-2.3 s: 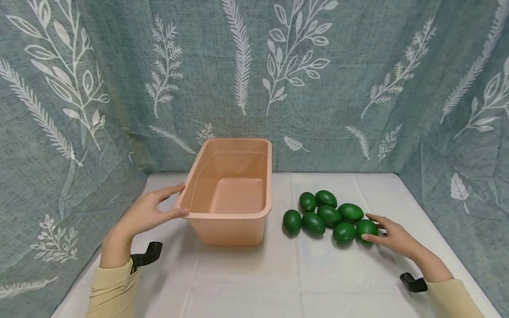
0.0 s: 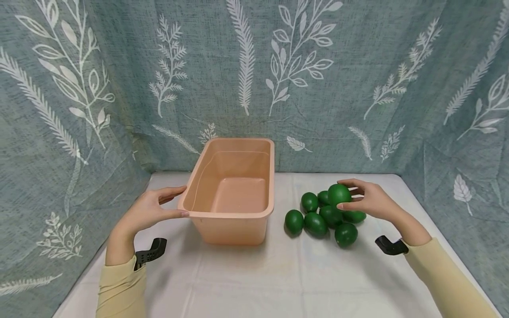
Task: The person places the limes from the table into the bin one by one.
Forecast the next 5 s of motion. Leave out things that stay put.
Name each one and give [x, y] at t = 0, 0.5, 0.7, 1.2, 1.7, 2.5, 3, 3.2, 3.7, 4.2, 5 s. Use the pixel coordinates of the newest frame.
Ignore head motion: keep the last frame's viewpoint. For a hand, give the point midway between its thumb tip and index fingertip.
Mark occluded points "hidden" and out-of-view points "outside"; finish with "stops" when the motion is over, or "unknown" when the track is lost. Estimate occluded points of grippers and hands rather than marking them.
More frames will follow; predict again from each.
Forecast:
green lime: [339, 195] [321, 183] [314, 179] [285, 170] [253, 166] [221, 209] stops
right hand: [325, 193] [307, 180] [300, 176] [272, 167] [241, 163] [214, 161] [246, 162] [264, 169] [299, 195] [325, 212] [332, 224]

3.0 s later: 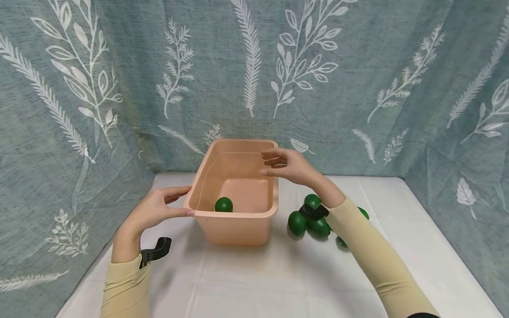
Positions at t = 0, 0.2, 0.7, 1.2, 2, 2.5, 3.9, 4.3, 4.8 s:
green lime: [341, 242] [341, 242] [341, 242] [341, 242] [341, 242] [349, 238] [356, 212] [336, 185] [306, 170]
right hand: [251, 163] [268, 170] [303, 196] [328, 213] [336, 226] [331, 231] [337, 199] [320, 176] [289, 162]

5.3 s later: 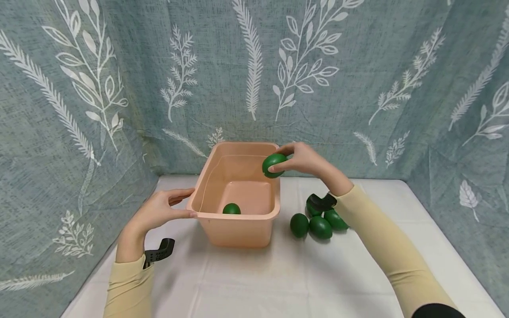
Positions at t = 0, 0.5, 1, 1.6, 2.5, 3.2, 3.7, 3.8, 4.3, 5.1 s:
green lime: [275, 165] [249, 170] hidden hidden hidden hidden hidden hidden hidden hidden
green lime: [358, 218] [358, 218] [358, 218] [358, 218] [358, 218] [359, 218] [359, 218] [359, 218] [359, 209] [335, 184]
right hand: [260, 163] [235, 166] [254, 166] [294, 179] [343, 200] [342, 214] [343, 215] [343, 215] [345, 206] [323, 182]

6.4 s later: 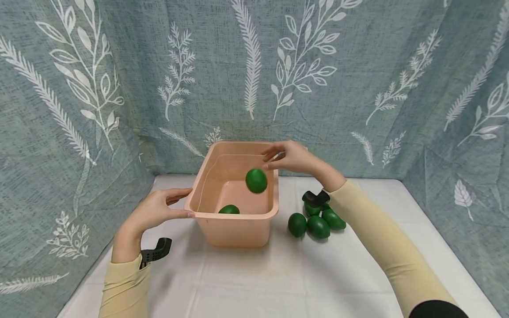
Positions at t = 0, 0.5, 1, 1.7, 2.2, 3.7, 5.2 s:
green lime: [256, 181] [261, 201] [261, 201] hidden hidden hidden hidden
green lime: [331, 203] [331, 203] [331, 203] [331, 203] [331, 203] [336, 202] [308, 168]
right hand: [252, 161] [260, 164] [290, 175] [317, 186] [322, 194] [322, 197] [295, 166]

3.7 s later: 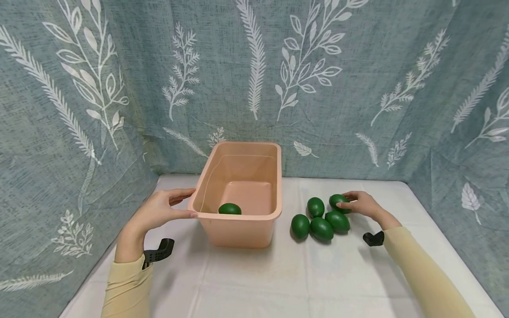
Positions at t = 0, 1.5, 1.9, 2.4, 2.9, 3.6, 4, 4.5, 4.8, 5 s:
green lime: [340, 203] [312, 170] [293, 165] [263, 169] [243, 183] stops
right hand: [326, 198] [298, 166] [278, 162] [250, 167] [250, 165] [293, 176] [313, 187] [327, 203] [329, 211] [327, 214]

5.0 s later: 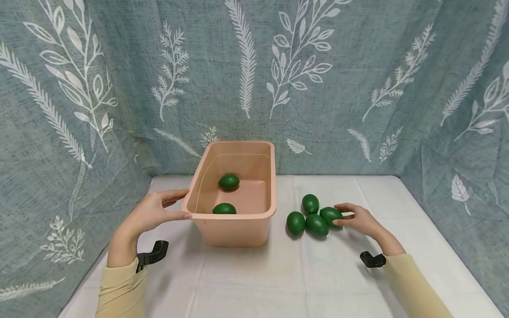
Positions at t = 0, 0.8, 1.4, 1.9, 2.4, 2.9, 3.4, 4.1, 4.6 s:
green lime: [331, 217] [332, 217] [336, 210] [330, 196] [310, 181] [292, 168] [266, 162] [249, 197] [249, 197]
right hand: [322, 211] [319, 212] [324, 205] [317, 192] [298, 177] [280, 165] [257, 159] [244, 161] [268, 169]

